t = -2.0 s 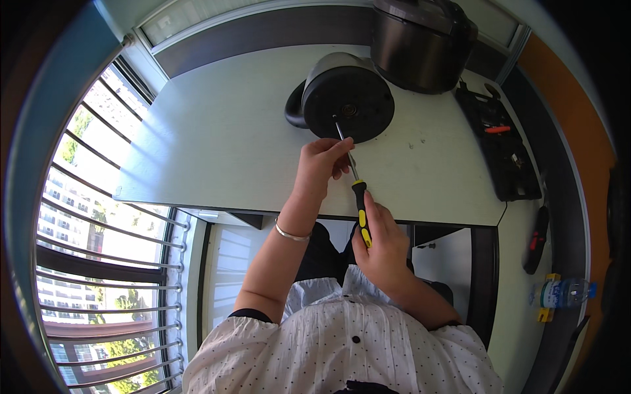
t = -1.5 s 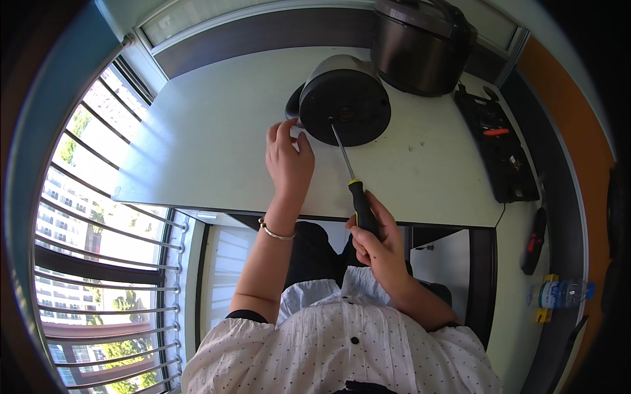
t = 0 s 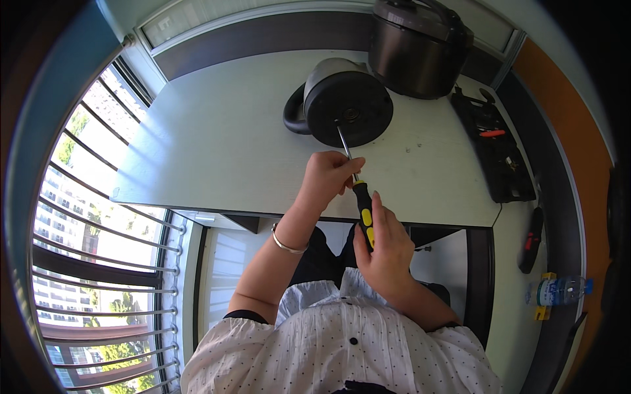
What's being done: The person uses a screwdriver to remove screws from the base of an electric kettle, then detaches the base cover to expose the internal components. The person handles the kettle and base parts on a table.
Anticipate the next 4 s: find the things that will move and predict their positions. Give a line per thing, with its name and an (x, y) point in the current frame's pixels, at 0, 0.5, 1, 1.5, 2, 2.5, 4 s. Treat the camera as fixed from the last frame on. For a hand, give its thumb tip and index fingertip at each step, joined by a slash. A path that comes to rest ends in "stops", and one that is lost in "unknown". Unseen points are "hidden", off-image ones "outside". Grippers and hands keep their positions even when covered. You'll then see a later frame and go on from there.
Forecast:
black and yellow screwdriver: (358, 183) (356, 188) (357, 187) (357, 187) (356, 186) (349, 182) (377, 188)
left hand: (362, 157)/(355, 175) (354, 159)/(357, 176) (355, 159)/(358, 176) (355, 159)/(357, 176) (355, 157)/(357, 174) (347, 150)/(350, 167) (305, 137)/(304, 121)
right hand: (361, 229)/(379, 193) (363, 227)/(358, 201) (360, 229)/(363, 199) (360, 230)/(364, 199) (358, 229)/(364, 198) (355, 225)/(362, 190) (380, 219)/(380, 206)

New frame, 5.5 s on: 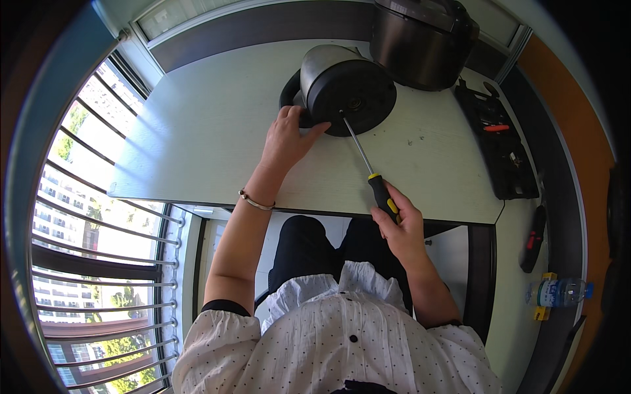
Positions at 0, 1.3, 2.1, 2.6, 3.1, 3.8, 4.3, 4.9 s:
right hand: (373, 211)/(380, 185) (373, 210)/(379, 182) (384, 204)/(376, 185) (380, 211)/(387, 178) (400, 197)/(377, 180) (396, 195)/(382, 185) (387, 201)/(394, 177) (381, 194)/(380, 180)

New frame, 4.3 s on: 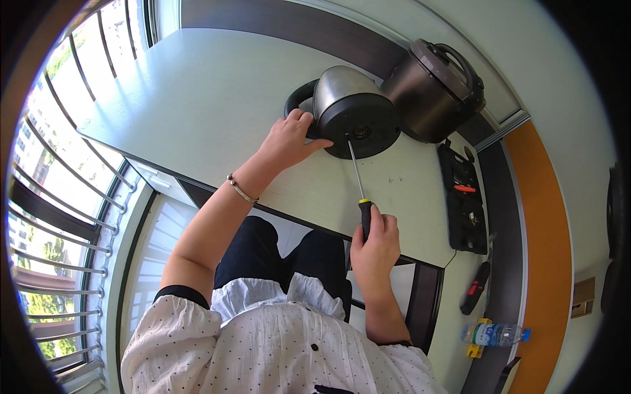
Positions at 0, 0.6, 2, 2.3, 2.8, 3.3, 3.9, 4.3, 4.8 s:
right hand: (360, 226)/(373, 207) (359, 219)/(359, 206) (356, 220)/(371, 197) (363, 219)/(375, 195) (363, 215)/(352, 204) (362, 218)/(375, 193) (357, 216)/(373, 192) (355, 222)/(370, 194) (349, 231)/(360, 203)

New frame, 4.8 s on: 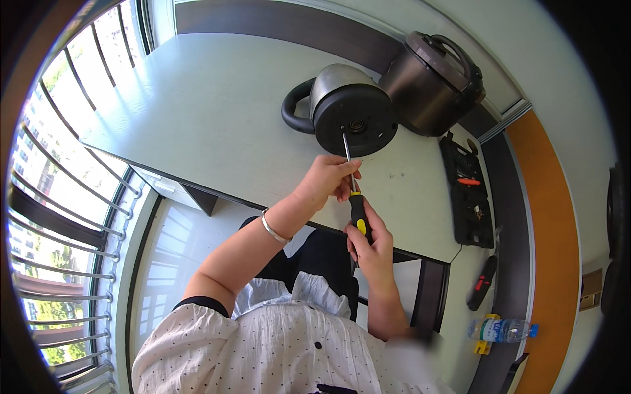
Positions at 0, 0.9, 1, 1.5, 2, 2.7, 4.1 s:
black and yellow screwdriver: (355, 194) (356, 194) (356, 193) (349, 188) (341, 185) (335, 182) (328, 177)
small metal screw: (343, 128) (344, 128) (344, 127) (334, 123) (329, 121) (326, 118) (321, 114)
left hand: (359, 160)/(356, 178) (358, 159)/(356, 177) (358, 159)/(356, 176) (349, 152)/(350, 166) (343, 148)/(341, 160) (336, 142)/(336, 153) (307, 124)/(306, 125)
right hand: (349, 228)/(360, 199) (348, 227)/(363, 198) (349, 226)/(367, 196) (348, 230)/(360, 195) (337, 229)/(345, 197) (328, 225)/(343, 191) (315, 221)/(336, 189)

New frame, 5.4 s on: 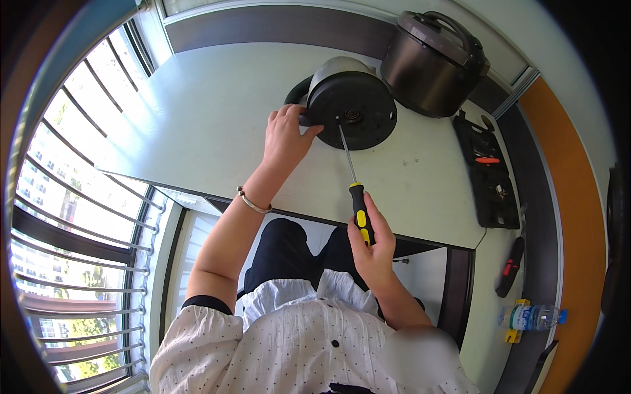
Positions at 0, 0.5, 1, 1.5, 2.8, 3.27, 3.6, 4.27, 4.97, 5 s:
black and yellow screwdriver: (356, 185) (356, 185) (356, 185) (355, 183) (341, 181) (340, 175) (339, 175) (361, 180) (353, 176) (353, 176)
small metal screw: (337, 118) (338, 119) (338, 119) (338, 119) (331, 115) (324, 113) (322, 113) (337, 118) (331, 116) (330, 116)
right hand: (351, 225)/(366, 196) (352, 226)/(367, 196) (351, 226)/(366, 196) (351, 225)/(367, 194) (337, 228)/(351, 193) (335, 219)/(347, 184) (332, 218)/(350, 188) (364, 230)/(377, 193) (357, 225)/(364, 192) (356, 224)/(363, 192)

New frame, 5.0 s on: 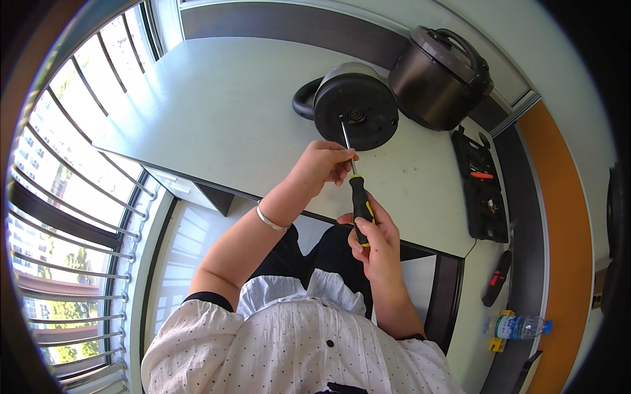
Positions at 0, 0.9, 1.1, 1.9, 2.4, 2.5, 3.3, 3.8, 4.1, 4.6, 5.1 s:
black and yellow screwdriver: (356, 177) (342, 176) (339, 176) (338, 182) (342, 195) (349, 202) (404, 224) (413, 242) (439, 234) (448, 191) (450, 185)
round black kettle base cover: (356, 112) (356, 112) (356, 112) (345, 128) (326, 142) stops
small metal screw: (341, 117) (336, 114) (335, 113) hidden hidden hidden (381, 171) (389, 187) (393, 178) (403, 164) hidden
left hand: (353, 148)/(355, 160) (344, 142)/(346, 155) (340, 140)/(344, 153) (329, 134)/(326, 140) (327, 139)/(320, 124) (324, 140)/(317, 123) (322, 165)/(323, 160) (381, 183)/(380, 180) (391, 177)/(391, 179) (398, 172)/(399, 171) (399, 183)/(404, 175)
right hand: (356, 223)/(364, 194) (329, 219)/(355, 185) (324, 221)/(350, 187) (334, 230)/(349, 198) (346, 239)/(356, 206) (357, 245)/(364, 212) (413, 262)/(414, 235) (425, 284)/(421, 253) (441, 272)/(445, 245) (434, 217)/(448, 197) (443, 203)/(452, 192)

